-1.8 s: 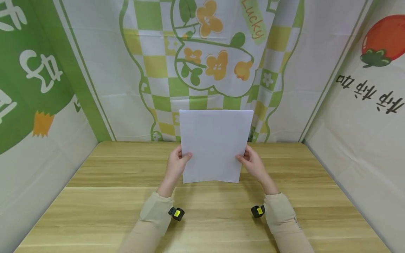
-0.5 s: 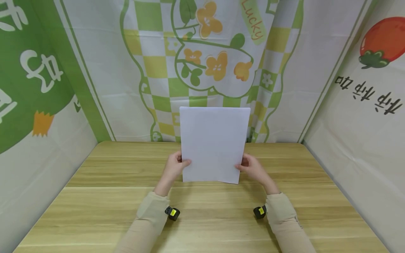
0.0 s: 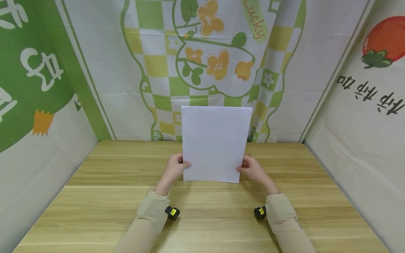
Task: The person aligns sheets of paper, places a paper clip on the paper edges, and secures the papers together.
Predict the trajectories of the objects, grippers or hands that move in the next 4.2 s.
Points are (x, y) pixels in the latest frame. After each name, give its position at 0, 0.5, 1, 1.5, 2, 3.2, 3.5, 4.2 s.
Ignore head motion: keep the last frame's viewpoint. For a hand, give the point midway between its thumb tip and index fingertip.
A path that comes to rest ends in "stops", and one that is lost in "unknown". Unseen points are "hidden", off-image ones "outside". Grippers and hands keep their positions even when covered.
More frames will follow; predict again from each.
left hand: (186, 161) (185, 161) (186, 160) (187, 155) (188, 150) (188, 143) (187, 142) (185, 137)
right hand: (230, 164) (230, 163) (231, 161) (230, 155) (232, 146) (234, 142) (234, 142) (236, 136)

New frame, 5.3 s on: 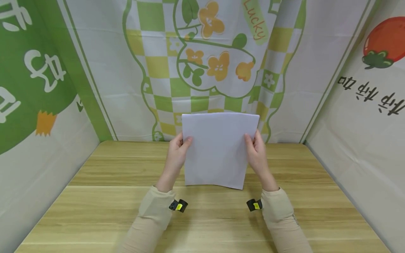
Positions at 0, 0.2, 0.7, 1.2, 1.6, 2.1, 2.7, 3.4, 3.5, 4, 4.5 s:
left hand: (187, 134) (188, 134) (186, 131) (185, 129) (185, 127) (186, 125) (186, 124) (185, 125) stops

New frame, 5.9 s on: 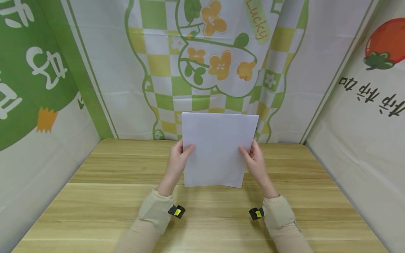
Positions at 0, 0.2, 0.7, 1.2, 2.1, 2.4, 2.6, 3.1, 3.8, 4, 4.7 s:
left hand: (189, 140) (188, 140) (188, 139) (188, 139) (189, 149) (189, 151) (189, 152) (190, 152) (190, 136) (189, 128) (187, 122)
right hand: (235, 142) (235, 142) (235, 140) (235, 141) (232, 150) (232, 151) (232, 152) (232, 151) (236, 136) (238, 131) (242, 123)

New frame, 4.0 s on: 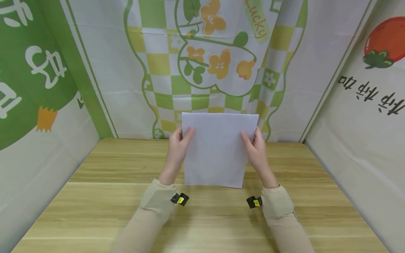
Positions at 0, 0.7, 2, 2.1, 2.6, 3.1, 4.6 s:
left hand: (188, 127) (186, 121) (186, 119) (185, 119) (188, 117) (188, 116) (183, 117)
right hand: (238, 130) (241, 122) (242, 120) stops

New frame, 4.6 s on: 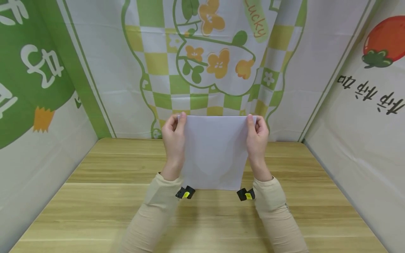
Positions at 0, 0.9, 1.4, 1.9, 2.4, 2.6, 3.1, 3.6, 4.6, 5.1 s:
left hand: (181, 117) (179, 122) (179, 123) (178, 124) (179, 124) (179, 124) stops
right hand: (242, 118) (247, 119) (248, 122) (250, 125) (251, 131) (251, 134) (250, 140) (248, 143) (246, 149) (244, 152)

